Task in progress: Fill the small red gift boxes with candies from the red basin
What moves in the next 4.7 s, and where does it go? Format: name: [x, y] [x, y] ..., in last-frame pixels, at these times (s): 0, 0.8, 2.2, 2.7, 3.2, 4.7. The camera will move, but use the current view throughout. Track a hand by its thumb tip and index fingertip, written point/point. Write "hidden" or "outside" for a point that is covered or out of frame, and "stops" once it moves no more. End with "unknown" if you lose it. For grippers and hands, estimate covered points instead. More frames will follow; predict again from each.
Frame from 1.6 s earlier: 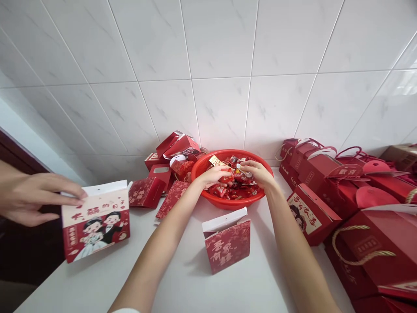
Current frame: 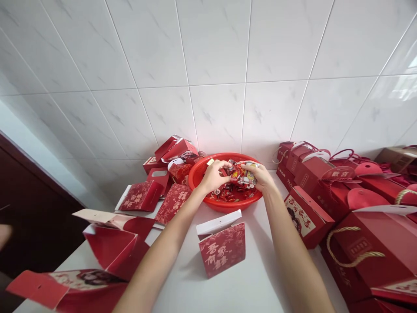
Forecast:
red floral gift box with gold characters: [222, 247] [222, 247] [223, 242] [227, 225] stops
handful of red, silver and yellow wrapped candies: [242, 175] [260, 163] [266, 169] [248, 184] [228, 200] hidden
left hand: [229, 178]/[233, 169] [223, 199]/[233, 195] [210, 219]/[213, 231] [216, 213]/[223, 213] [218, 225]/[224, 206] [213, 211]/[216, 209]
right hand: [239, 166]/[241, 164] [250, 156]/[253, 156] [248, 165]/[251, 163] [233, 192]/[231, 192] [222, 201]/[217, 203] [232, 211]/[237, 213]

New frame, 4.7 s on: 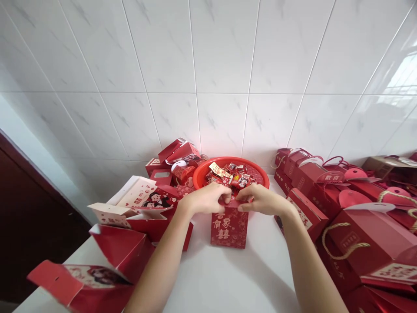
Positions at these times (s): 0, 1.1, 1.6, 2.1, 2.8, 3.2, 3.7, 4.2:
red floral gift box with gold characters: [229, 226] outside hidden hidden hidden hidden hidden hidden
small red gift box with oblong window: [163, 230] [163, 230] [163, 230] [163, 230] [188, 232] [231, 226] [237, 227] [239, 231]
left hand: [221, 209]/[224, 207] [255, 205]/[261, 194] [252, 215]/[262, 209] [225, 188]/[233, 186] [191, 180]/[199, 172] [218, 200]/[216, 195] [230, 205]/[218, 213] [233, 199]/[233, 199]
right hand: [239, 209]/[242, 210] outside unknown

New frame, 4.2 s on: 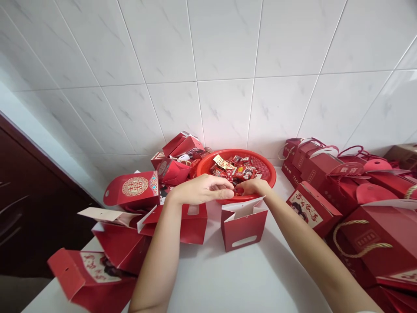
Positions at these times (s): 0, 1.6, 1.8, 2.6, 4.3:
handful of red and orange wrapped candies: hidden [242, 173] [242, 172] [245, 169] [249, 165]
right hand: [243, 200]/[235, 195] [238, 175]/[243, 174] [240, 171]/[243, 169] [243, 168]/[242, 166] [245, 160]/[246, 163]

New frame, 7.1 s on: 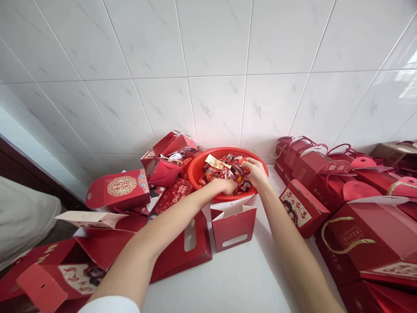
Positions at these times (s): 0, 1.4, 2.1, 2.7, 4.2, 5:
handful of red and orange wrapped candies: [244, 164] [246, 165] [248, 163] [250, 161] [250, 160] [251, 157]
right hand: [241, 164]/[242, 162] [243, 161]/[245, 161] [247, 160]/[249, 159] [246, 158]/[252, 158] [248, 160]/[254, 161] [248, 152]/[250, 152]

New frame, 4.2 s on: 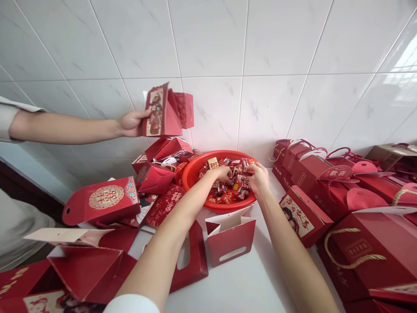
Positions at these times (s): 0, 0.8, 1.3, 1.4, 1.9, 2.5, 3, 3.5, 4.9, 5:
handful of red and orange wrapped candies: [248, 165] [249, 163] [251, 163] [250, 164] [243, 168] [248, 171] [249, 171] [239, 169] [236, 205] [233, 210]
left hand: [230, 186]/[230, 181] [233, 175]/[226, 177] [236, 176]/[229, 179] [236, 177]/[228, 180] [233, 176]/[225, 178] [221, 189]/[224, 184] [227, 187]/[228, 183] [231, 180]/[225, 166] [216, 236]/[231, 212] [215, 235]/[231, 212]
right hand: [246, 166]/[252, 166] [246, 157]/[247, 158] [246, 160]/[246, 160] [244, 162]/[244, 162] [237, 169]/[237, 169] [244, 173]/[247, 175] [244, 174]/[249, 176] [236, 171]/[235, 171] [235, 206]/[242, 218] [232, 209]/[240, 221]

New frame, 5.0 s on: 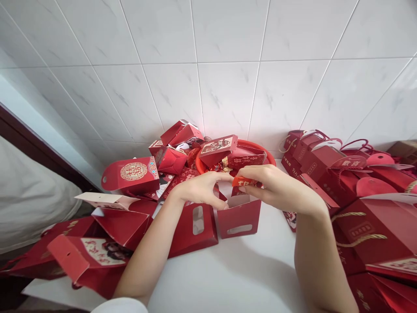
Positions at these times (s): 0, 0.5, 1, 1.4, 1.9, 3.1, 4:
small red gift box with oblong window: [238, 217] [237, 210] [236, 214] [241, 227] [252, 220] stops
left hand: [228, 205]/[242, 189] [226, 195]/[237, 182] [227, 199]/[241, 184] [231, 216]/[243, 209] [214, 171]/[222, 174] [224, 188]/[222, 183] [225, 181]/[229, 179]
right hand: [244, 183]/[252, 193] [243, 182]/[251, 183] [239, 185]/[237, 189] [259, 161]/[255, 163] [263, 155]/[259, 160] [261, 162]/[256, 166] [259, 165]/[255, 167]

